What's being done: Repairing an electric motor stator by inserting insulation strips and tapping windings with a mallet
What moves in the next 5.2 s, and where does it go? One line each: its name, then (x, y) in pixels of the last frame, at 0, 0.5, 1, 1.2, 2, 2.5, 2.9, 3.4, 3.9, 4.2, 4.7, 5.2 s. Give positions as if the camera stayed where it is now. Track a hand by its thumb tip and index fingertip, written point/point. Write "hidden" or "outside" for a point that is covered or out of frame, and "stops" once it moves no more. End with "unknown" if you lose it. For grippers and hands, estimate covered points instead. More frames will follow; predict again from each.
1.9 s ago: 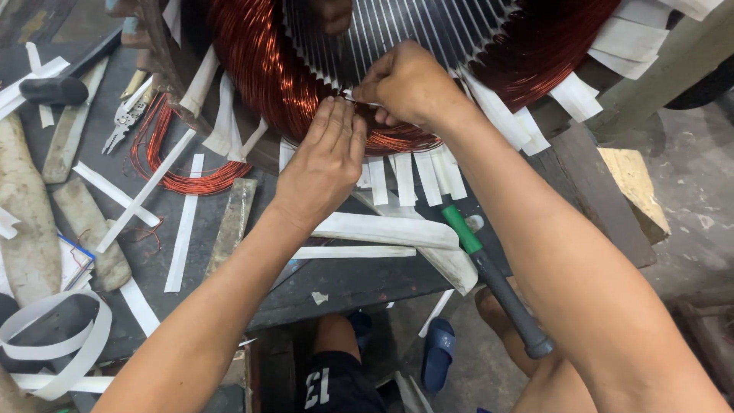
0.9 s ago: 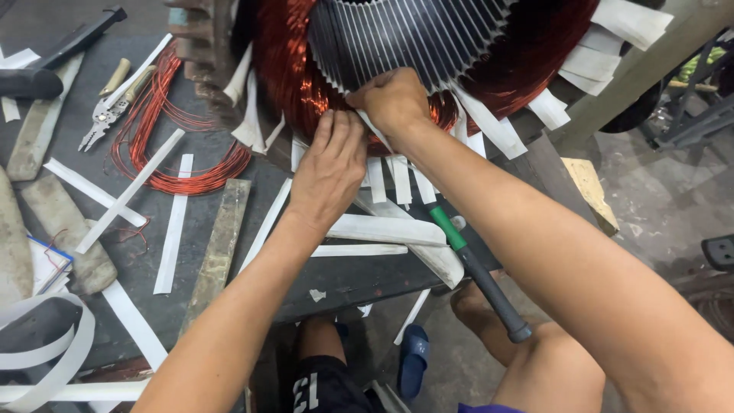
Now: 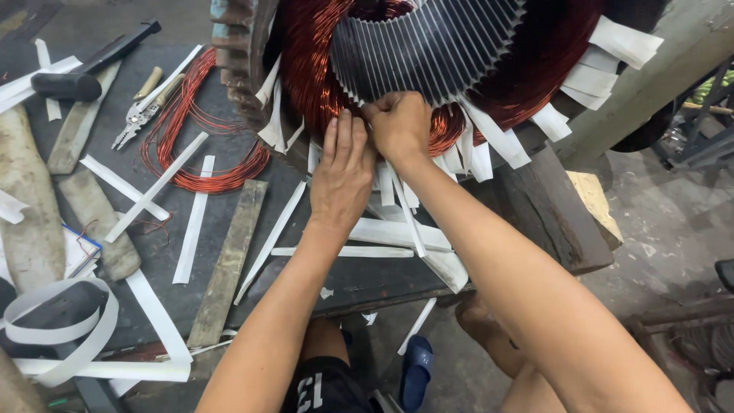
long white insulation strip: (399, 193) (402, 190) (384, 193) (386, 201) (384, 190) stops
left hand: (365, 147)/(362, 132) (365, 141)/(367, 124) (362, 150)/(364, 140) (363, 152)/(366, 146) (374, 150)/(379, 126) (386, 135)/(380, 126) (385, 139)/(381, 124) stops
right hand: (368, 105)/(369, 106) (367, 102)/(370, 105) (365, 104)/(367, 109) (365, 105)/(365, 110) (395, 146)/(393, 140) (408, 129)/(397, 121) (371, 96)/(353, 63) (368, 99)/(353, 63) (361, 88)/(347, 51) (371, 99)/(352, 62) (361, 88)/(347, 54) (384, 91)/(352, 45)

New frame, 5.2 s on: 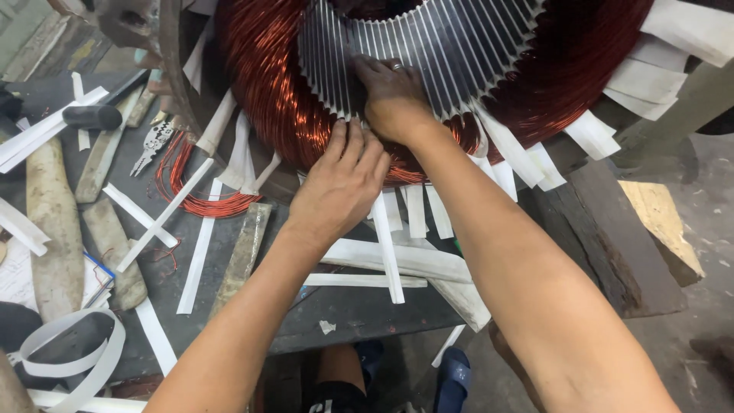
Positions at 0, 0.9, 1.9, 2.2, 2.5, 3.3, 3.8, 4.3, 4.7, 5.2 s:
long white insulation strip: (381, 218) (382, 226) (392, 222) stops
left hand: (378, 167)/(374, 148) (373, 189)/(388, 165) (423, 187)/(389, 176) (423, 187)/(390, 179) (422, 188)/(389, 176) (418, 186)/(392, 177) (421, 190)/(392, 179) (421, 196)/(391, 181) (422, 195)/(391, 181) (428, 192)/(393, 179)
right hand: (386, 101)/(349, 53) (378, 83)/(346, 57) (386, 92)/(343, 54) (387, 91)/(344, 54) (389, 91)/(344, 56) (385, 89)/(344, 53) (382, 89)/(343, 56) (389, 91)/(346, 57) stops

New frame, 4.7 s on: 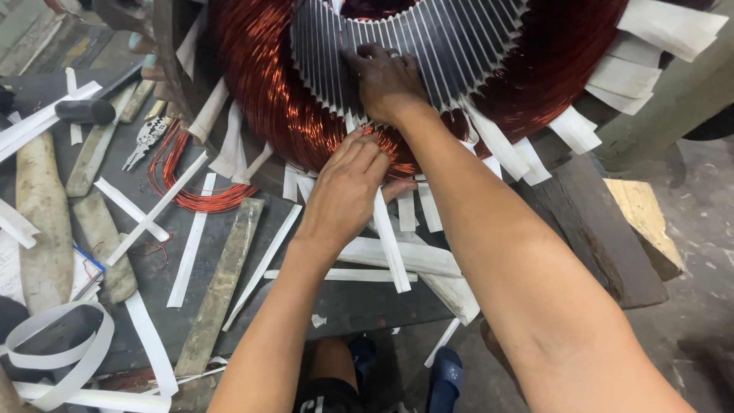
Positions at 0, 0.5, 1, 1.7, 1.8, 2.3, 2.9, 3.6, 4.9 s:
long white insulation strip: (381, 212) (384, 213) (385, 213) (382, 215) (382, 215) (388, 213) (395, 214) (396, 213) (387, 216)
right hand: (384, 86)/(338, 47) (382, 85)/(339, 54) (388, 83)/(338, 52) (386, 88)/(340, 50) (384, 86)/(339, 49) (387, 87)/(339, 51) (373, 73)/(340, 53) (371, 76)/(341, 53) (377, 81)/(339, 52)

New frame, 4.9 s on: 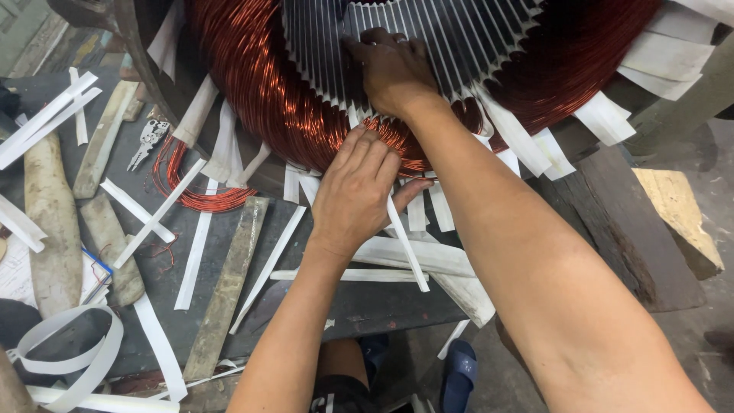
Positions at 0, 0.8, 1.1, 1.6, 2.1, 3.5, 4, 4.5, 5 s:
long white insulation strip: (395, 215) (395, 214) (396, 214) (395, 213) (407, 215) (400, 197) (400, 197) (400, 197) (389, 213)
right hand: (381, 70)/(340, 40) (383, 69)/(339, 41) (385, 70)/(341, 40) (389, 74)/(340, 40) (375, 64)/(339, 39) (368, 61)/(340, 40) (369, 59)/(339, 30) (381, 56)/(346, 30) (368, 66)/(345, 50)

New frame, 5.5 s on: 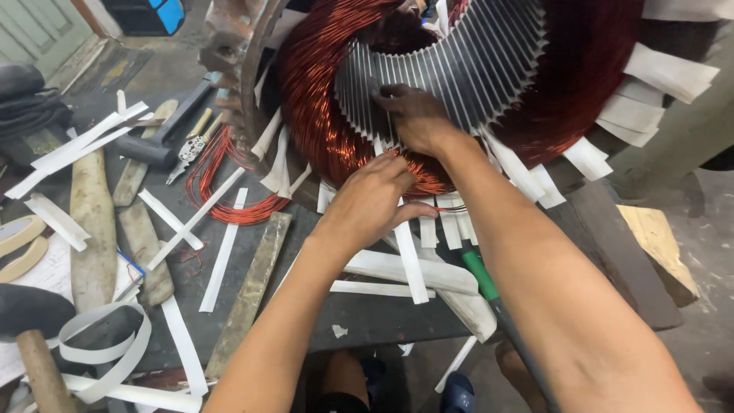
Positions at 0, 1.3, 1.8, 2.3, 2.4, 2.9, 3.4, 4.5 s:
long white insulation strip: (403, 229) (386, 231) (386, 233) (391, 234) stops

